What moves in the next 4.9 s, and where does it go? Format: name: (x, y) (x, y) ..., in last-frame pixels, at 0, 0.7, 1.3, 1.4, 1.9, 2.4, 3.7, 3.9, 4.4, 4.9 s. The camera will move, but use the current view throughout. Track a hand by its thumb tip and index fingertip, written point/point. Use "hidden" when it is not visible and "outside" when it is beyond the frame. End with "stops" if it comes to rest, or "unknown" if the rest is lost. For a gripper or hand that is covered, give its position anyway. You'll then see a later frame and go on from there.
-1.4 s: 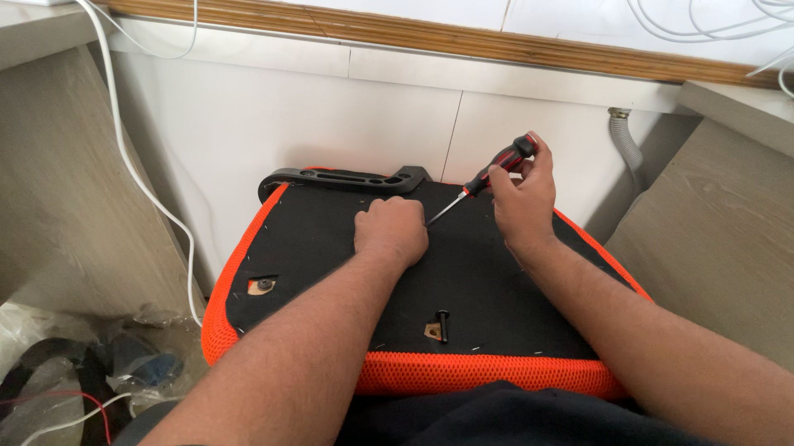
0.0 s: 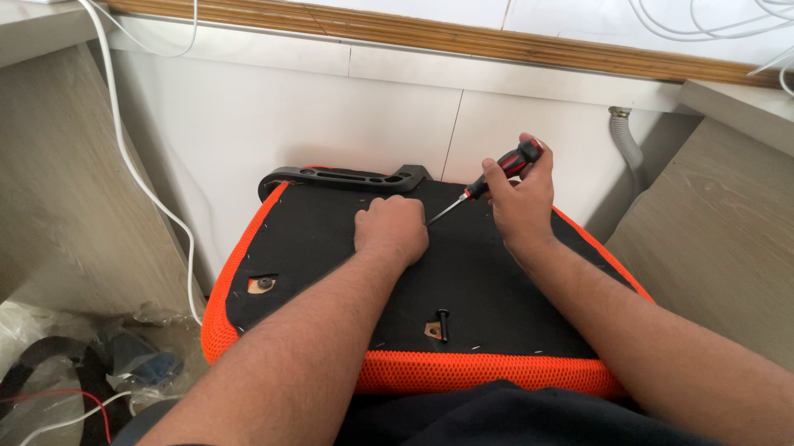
right hand: (488, 162)/(521, 137) (490, 162)/(523, 137) (485, 161)/(525, 134) (485, 162)/(529, 134) (490, 159)/(526, 131) (491, 158)/(526, 130) (490, 161)/(515, 144) (490, 162)/(515, 146) (499, 159)/(516, 145) (509, 167)/(527, 137)

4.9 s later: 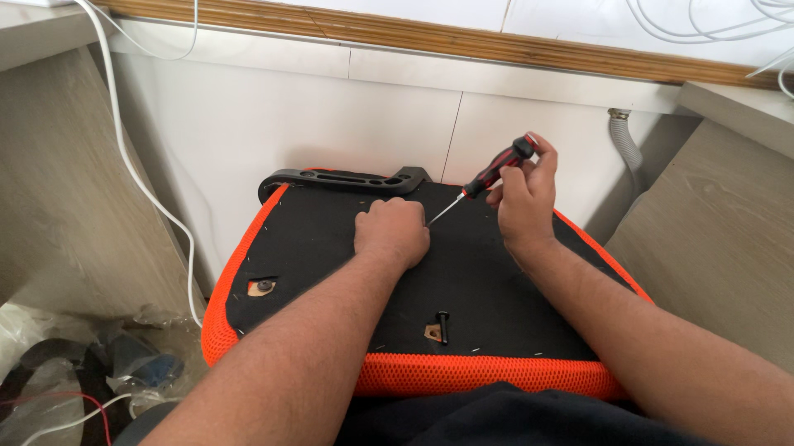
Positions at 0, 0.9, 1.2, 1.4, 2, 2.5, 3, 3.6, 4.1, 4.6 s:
right hand: (509, 168)/(526, 137) (492, 159)/(512, 139) (495, 160)/(527, 136) (496, 159)/(518, 139) (496, 156)/(508, 151) (495, 159)/(501, 148) (498, 161)/(513, 147) (495, 159)/(520, 146) (498, 158)/(509, 145) (499, 156)/(521, 150)

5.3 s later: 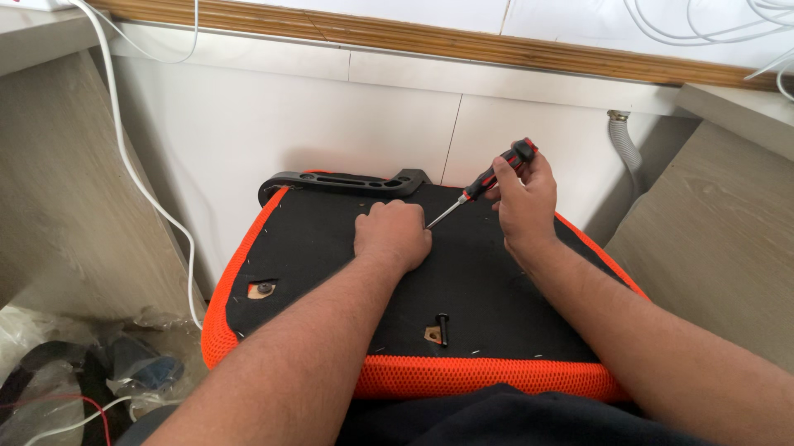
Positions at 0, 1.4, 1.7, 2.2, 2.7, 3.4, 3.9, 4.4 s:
right hand: (501, 161)/(510, 149) (501, 158)/(511, 147) (500, 157)/(505, 158) (496, 161)/(528, 148) stops

